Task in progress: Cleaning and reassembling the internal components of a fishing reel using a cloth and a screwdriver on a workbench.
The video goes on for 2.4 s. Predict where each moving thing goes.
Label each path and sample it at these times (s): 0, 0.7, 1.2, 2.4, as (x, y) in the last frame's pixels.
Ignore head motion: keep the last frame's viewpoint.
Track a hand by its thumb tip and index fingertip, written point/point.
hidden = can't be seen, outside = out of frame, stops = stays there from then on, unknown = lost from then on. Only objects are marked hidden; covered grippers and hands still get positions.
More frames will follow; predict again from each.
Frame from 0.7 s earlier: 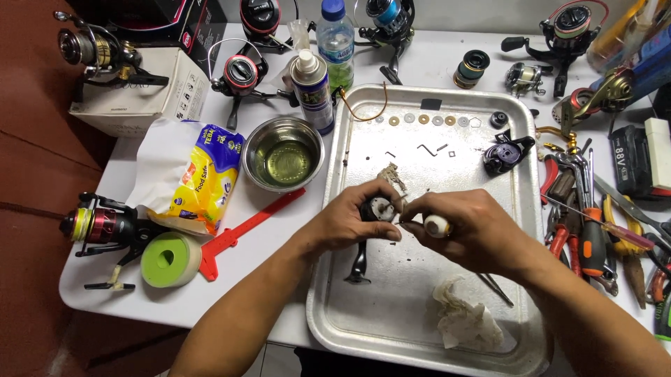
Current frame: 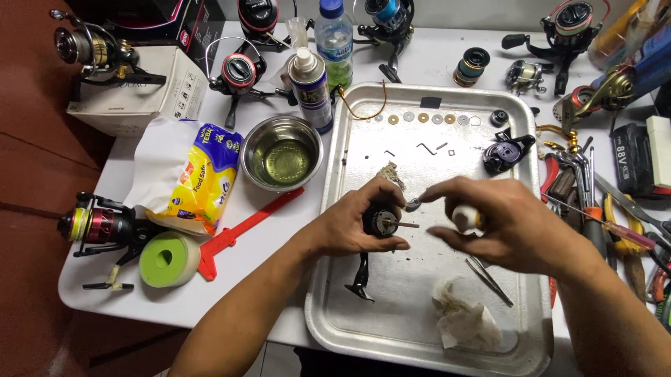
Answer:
black fishing reel body: (379, 223) (380, 210) (364, 196) (379, 218)
orange screwdriver with white cap: (467, 218) (435, 229) (437, 209) (426, 295)
metal tweezers: (490, 282) (490, 282) (490, 282) (460, 230)
left hand: (403, 249)/(402, 206) (404, 220)/(396, 193) (388, 203)/(380, 171) (398, 236)/(401, 214)
right hand: (431, 242)/(423, 205) (410, 240)/(400, 216) (434, 229)/(413, 189) (466, 252)/(467, 233)

